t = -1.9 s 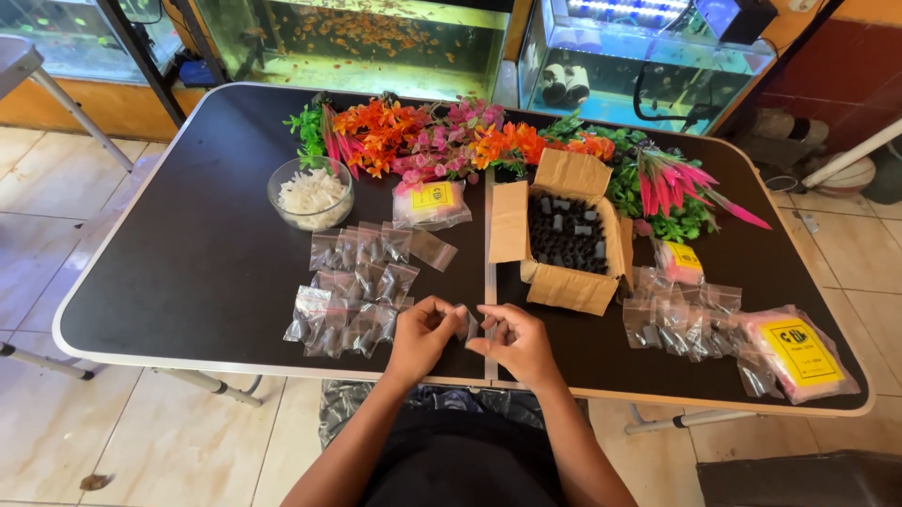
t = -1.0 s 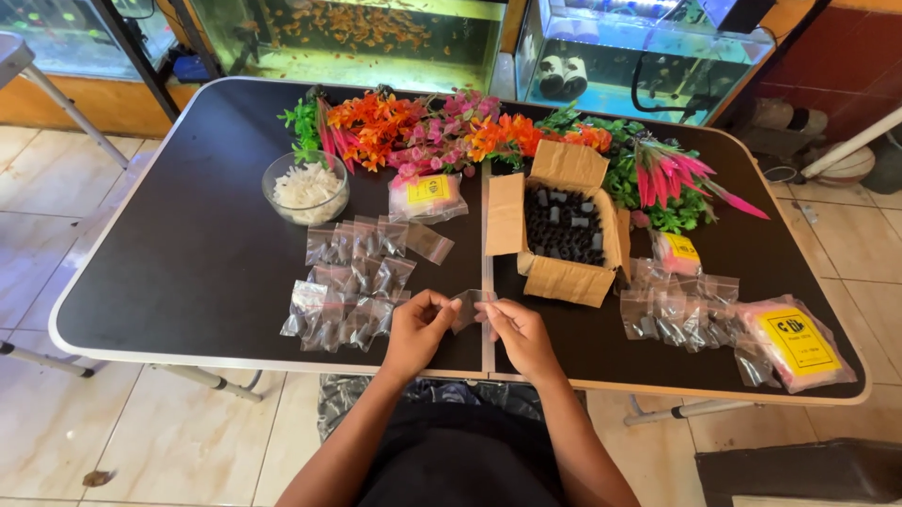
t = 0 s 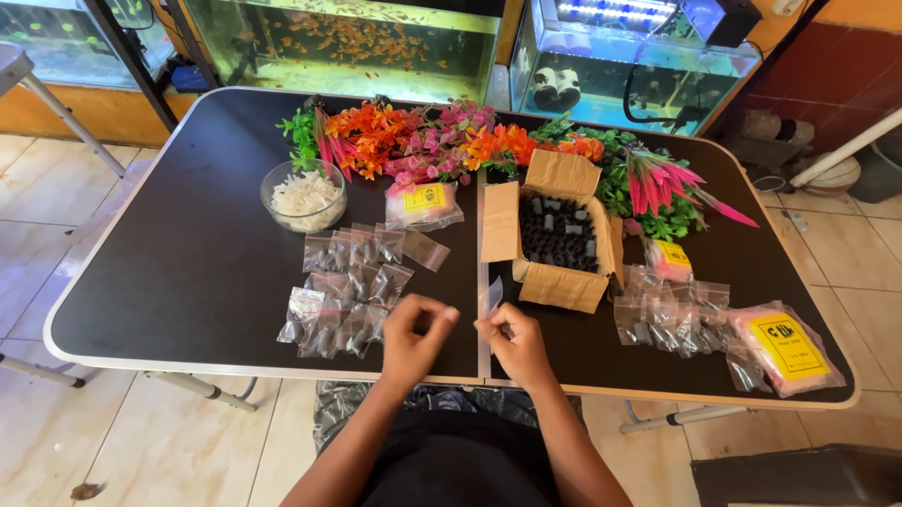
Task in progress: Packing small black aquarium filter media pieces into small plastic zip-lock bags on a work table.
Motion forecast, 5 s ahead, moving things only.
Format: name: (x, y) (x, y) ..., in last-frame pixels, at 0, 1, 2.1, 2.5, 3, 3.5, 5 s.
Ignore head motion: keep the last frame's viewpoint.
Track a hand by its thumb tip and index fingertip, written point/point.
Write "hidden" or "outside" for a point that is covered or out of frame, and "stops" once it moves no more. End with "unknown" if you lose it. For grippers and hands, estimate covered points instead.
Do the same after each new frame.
small clear zip-lock bag: (493, 297) (471, 311) (478, 311) (473, 323) (474, 326) (474, 326) (472, 337)
left hand: (457, 312)/(447, 312) (466, 322)/(467, 327) (479, 342)/(482, 297) (484, 338)/(484, 301) (480, 340)/(478, 306) (479, 338)/(476, 310) (487, 363)/(481, 315)
right hand: (479, 320)/(487, 330) (467, 333)/(476, 346) (485, 320)/(482, 327) (476, 327)/(477, 336) (483, 323)/(486, 329) (495, 334)/(476, 333) (463, 371)/(463, 337)

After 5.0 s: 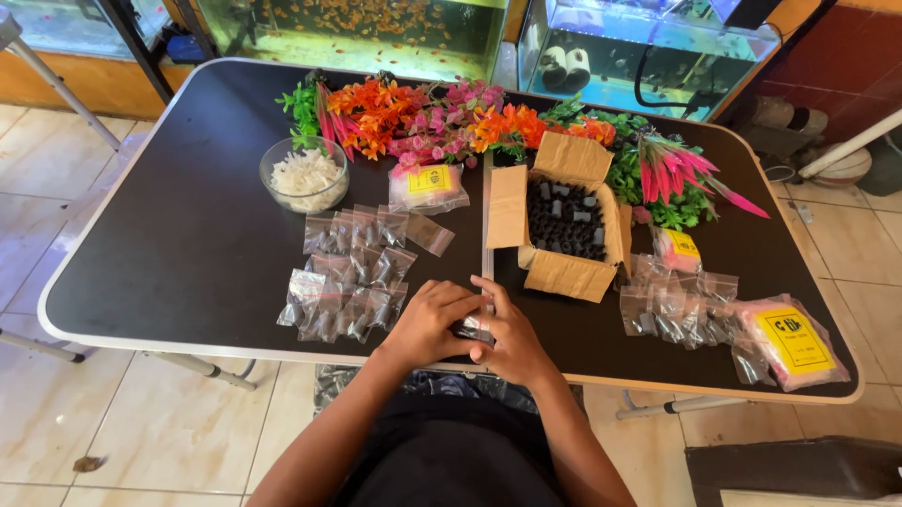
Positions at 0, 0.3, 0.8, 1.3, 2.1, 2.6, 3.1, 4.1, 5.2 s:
black filter media piece: hidden hidden hidden hidden hidden hidden hidden (514, 297) (474, 312)
left hand: (490, 353)/(485, 303) (488, 358)/(487, 299) (477, 362)/(491, 305) (479, 362)/(487, 313) (480, 356)/(483, 315) (482, 347)/(479, 314) (482, 348)/(479, 316) (482, 344)/(479, 311) (479, 333)/(474, 308)
right hand: (466, 360)/(465, 325) (461, 368)/(458, 324) (475, 373)/(455, 325) (467, 386)/(457, 326) (481, 368)/(460, 326) (561, 246)/(564, 244) (583, 205)/(593, 202) (503, 310)/(514, 277) (483, 310)/(487, 301)

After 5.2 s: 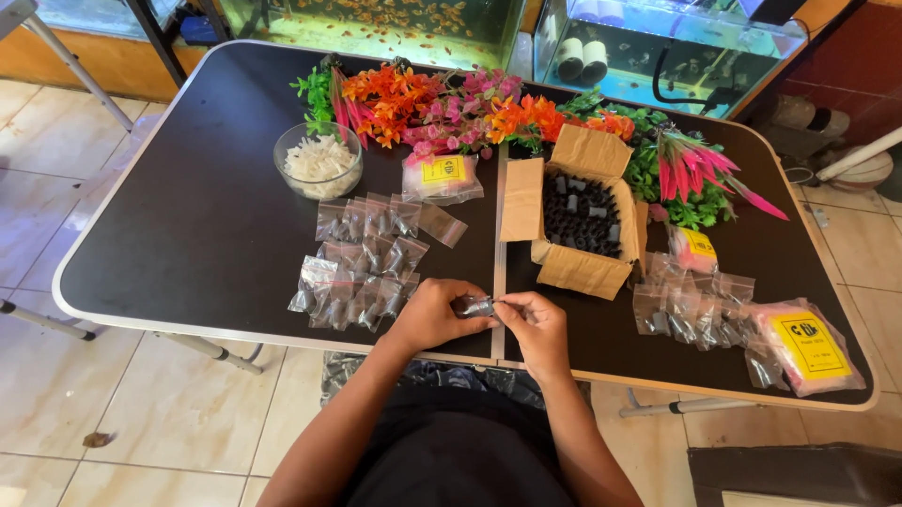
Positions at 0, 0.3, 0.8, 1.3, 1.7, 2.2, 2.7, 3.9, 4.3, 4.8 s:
small clear zip-lock bag: (475, 307) (474, 305) (477, 304) (479, 303) (481, 304) (480, 314) (477, 311) (493, 308) (514, 307) (722, 351)
left hand: (491, 326)/(486, 300) (491, 321)/(485, 299) (490, 320)/(487, 298) (488, 332)/(484, 296) (483, 329)/(484, 295) (486, 305)/(488, 303) (482, 291)/(486, 304) (491, 307)/(477, 296) (497, 313)/(485, 290) (501, 318)/(494, 295)
right hand: (495, 303)/(499, 294) (496, 303)/(497, 299) (488, 311)/(478, 310) (497, 306)/(490, 300) (500, 304)/(500, 297) (499, 307)/(505, 284) (498, 312)/(502, 286) (478, 327)/(497, 288) (507, 330)/(526, 296) (717, 382)/(736, 356)

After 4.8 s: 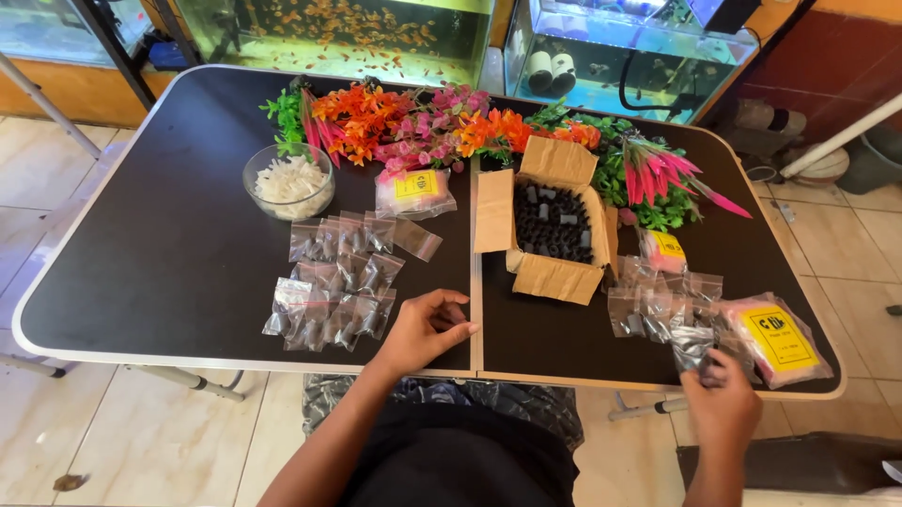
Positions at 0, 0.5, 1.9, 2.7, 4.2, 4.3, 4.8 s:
small clear zip-lock bag: hidden hidden (443, 276) (449, 280) (443, 301) stops
left hand: (474, 328)/(468, 305) (475, 331)/(468, 309) (453, 300)/(446, 288) (435, 300)/(427, 263) (445, 304)/(437, 274) stops
right hand: (691, 378)/(707, 352) (577, 324)/(574, 324) (454, 286)/(458, 281) (447, 298)/(444, 296) (451, 306)/(442, 302) (454, 305)/(445, 300) (460, 304)/(450, 301)

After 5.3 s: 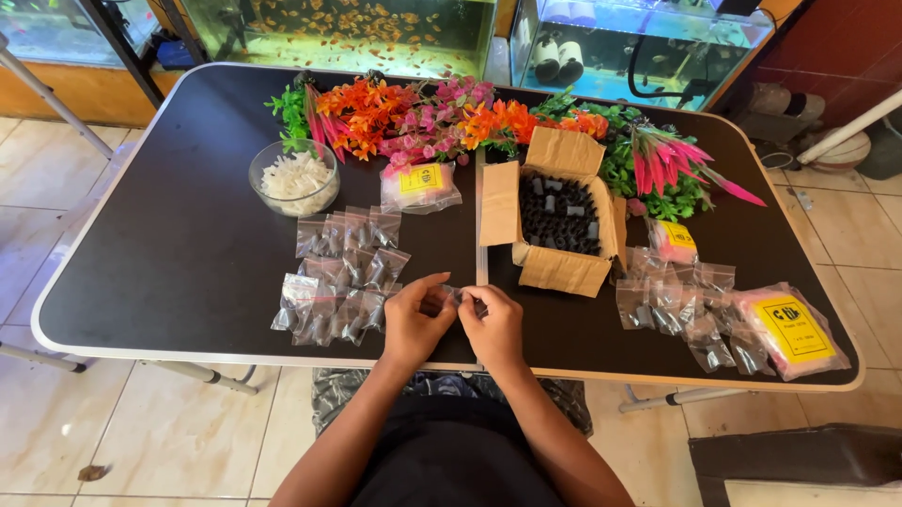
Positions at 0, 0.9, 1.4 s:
right hand: (469, 294)/(461, 291) (455, 310)/(453, 284) (469, 304)/(471, 305)

